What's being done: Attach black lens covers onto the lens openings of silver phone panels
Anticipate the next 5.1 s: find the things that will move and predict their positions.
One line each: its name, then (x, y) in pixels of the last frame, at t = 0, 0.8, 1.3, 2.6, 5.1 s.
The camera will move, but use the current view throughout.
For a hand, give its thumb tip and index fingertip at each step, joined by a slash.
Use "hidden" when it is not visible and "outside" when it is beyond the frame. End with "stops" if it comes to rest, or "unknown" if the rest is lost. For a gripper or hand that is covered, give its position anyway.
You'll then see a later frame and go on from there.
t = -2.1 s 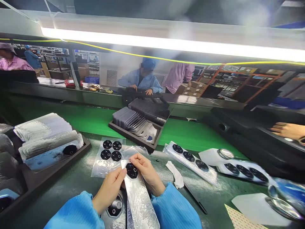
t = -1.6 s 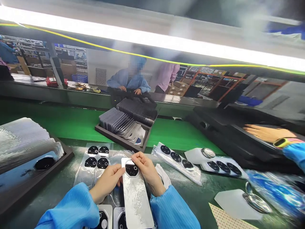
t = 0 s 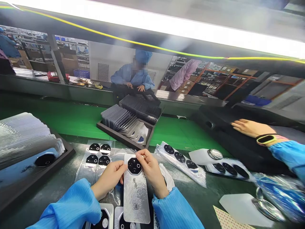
silver phone panel with black lens cover: (136, 188) (133, 191) (17, 174) (28, 166) (33, 169)
left hand: (131, 163)/(126, 174) (136, 174)/(131, 177) (13, 168)/(17, 171) (15, 172)/(30, 161) (19, 181)/(25, 155)
right hand: (137, 153)/(136, 157) (142, 153)/(138, 154) (156, 158)/(142, 156) (163, 161)/(148, 159) unknown

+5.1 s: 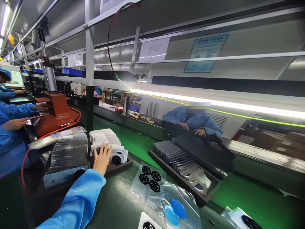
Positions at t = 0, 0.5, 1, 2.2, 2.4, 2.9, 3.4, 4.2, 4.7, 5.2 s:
small stack of silver phone panels: (110, 153) (111, 154) (107, 154) (112, 147) (114, 145) (112, 150) (110, 153) (112, 155) stops
left hand: (106, 160)/(113, 147) (106, 159)/(111, 146) (106, 160)/(109, 147) (104, 140)/(99, 133) (110, 139)/(106, 133) (113, 152)/(109, 144) (111, 153)/(108, 148) (114, 159)/(107, 146) stops

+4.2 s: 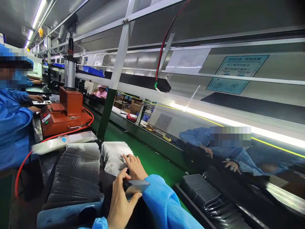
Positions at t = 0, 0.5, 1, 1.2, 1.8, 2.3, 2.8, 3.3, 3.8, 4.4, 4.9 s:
small stack of silver phone panels: (135, 189) (135, 191) (135, 190) (136, 190) (133, 183) (131, 171) (124, 170) (121, 169) (123, 167) (136, 171) (136, 171)
left hand: (134, 193)/(126, 171) (134, 193)/(126, 170) (134, 193)/(126, 172) (133, 193)/(126, 171) (135, 188)/(126, 167) (126, 174)/(132, 167) (119, 170)/(127, 160) (115, 174)/(122, 155) (116, 174)/(125, 153) (170, 213)/(161, 174) unknown
right hand: (124, 175)/(123, 155) (125, 170)/(118, 155) (122, 171)/(117, 152) (120, 171)/(115, 150) (134, 186)/(127, 177) (136, 172)/(135, 169) (130, 180)/(130, 168) (133, 180)/(132, 161) (160, 190)/(154, 170) unknown

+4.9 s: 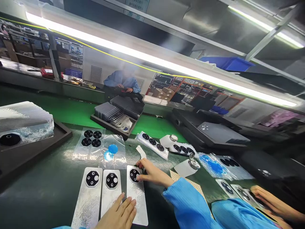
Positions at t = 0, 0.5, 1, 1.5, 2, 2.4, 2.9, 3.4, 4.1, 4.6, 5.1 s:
silver phone panel: (137, 194) (121, 191) (77, 190) (77, 183) (77, 178) (78, 178) (92, 153) (99, 150) stops
round black lens cover: (96, 145) (96, 145) (96, 145) (97, 145) (97, 145) (96, 144) (111, 137) (120, 142) stops
left hand: outside/(137, 209) (118, 200)/(117, 171) (79, 179)/(78, 164) (79, 170)/(77, 158) (80, 167)/(78, 155) (80, 166)/(77, 155) (95, 145)/(95, 137) (100, 142)/(99, 136) stops
right hand: (136, 177)/(137, 169) (123, 163)/(128, 170) (96, 150)/(96, 143) (97, 151)/(98, 142) (97, 151)/(94, 142) (98, 150)/(93, 142) (111, 139)/(111, 135) (120, 144)/(120, 140) stops

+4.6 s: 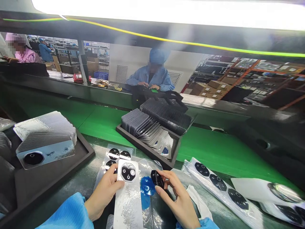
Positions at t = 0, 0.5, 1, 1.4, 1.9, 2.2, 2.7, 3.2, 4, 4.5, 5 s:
silver phone panel: (128, 196) (127, 196) (132, 207) (132, 209) (132, 208) (132, 209) (128, 211) (125, 214) (122, 213) stops
round black lens cover: (157, 179) (158, 178) (138, 187) (137, 187) (137, 186) (137, 186) (136, 188) (134, 190) (132, 189) (128, 183) (128, 184)
left hand: (129, 181)/(127, 166) (129, 182)/(128, 167) (135, 198)/(136, 177) (135, 197)/(136, 177) (133, 199)/(135, 177) (134, 197)/(135, 175) (130, 189)/(129, 171) (132, 186)/(133, 170) (128, 181)/(131, 172) (125, 178)/(125, 170) unknown
right hand: (157, 184)/(156, 172) (158, 183)/(158, 171) (142, 194)/(137, 177) (140, 196)/(136, 178) (140, 194)/(136, 177) (140, 195)/(136, 177) (133, 199)/(135, 179) (129, 196)/(136, 183) (129, 200)/(134, 181) (142, 194)/(126, 193) (140, 180)/(136, 181)

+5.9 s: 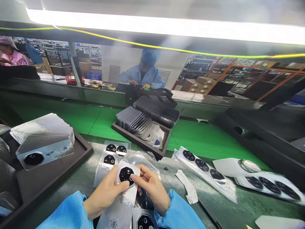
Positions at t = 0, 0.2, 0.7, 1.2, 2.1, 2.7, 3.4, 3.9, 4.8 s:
silver phone panel: (119, 199) (124, 202) (52, 153) (46, 156) (50, 155) stops
silver phone panel: hidden hidden (116, 228) (116, 228) outside (120, 214) (129, 181) (128, 181) (129, 183)
round black lens cover: (126, 176) (131, 181) (65, 147) stops
round black lens cover: (109, 160) (109, 160) (109, 160) (109, 160) (107, 161) (121, 151) (146, 155) (145, 156) (143, 158)
left hand: (130, 180)/(131, 168) (130, 181)/(134, 172) (60, 147)/(61, 147) (91, 164)/(90, 155) outside/(119, 225) (117, 200)/(119, 180) (124, 167)/(126, 158) (125, 166)/(127, 157) (127, 166)/(128, 158)
right hand: (131, 172)/(132, 175) (134, 171)/(138, 181) (148, 175)/(140, 177) (115, 170)/(112, 161) (110, 168)/(105, 157) (124, 157)/(120, 143) (147, 160)/(146, 147) (146, 161)/(144, 149) (145, 162)/(143, 150)

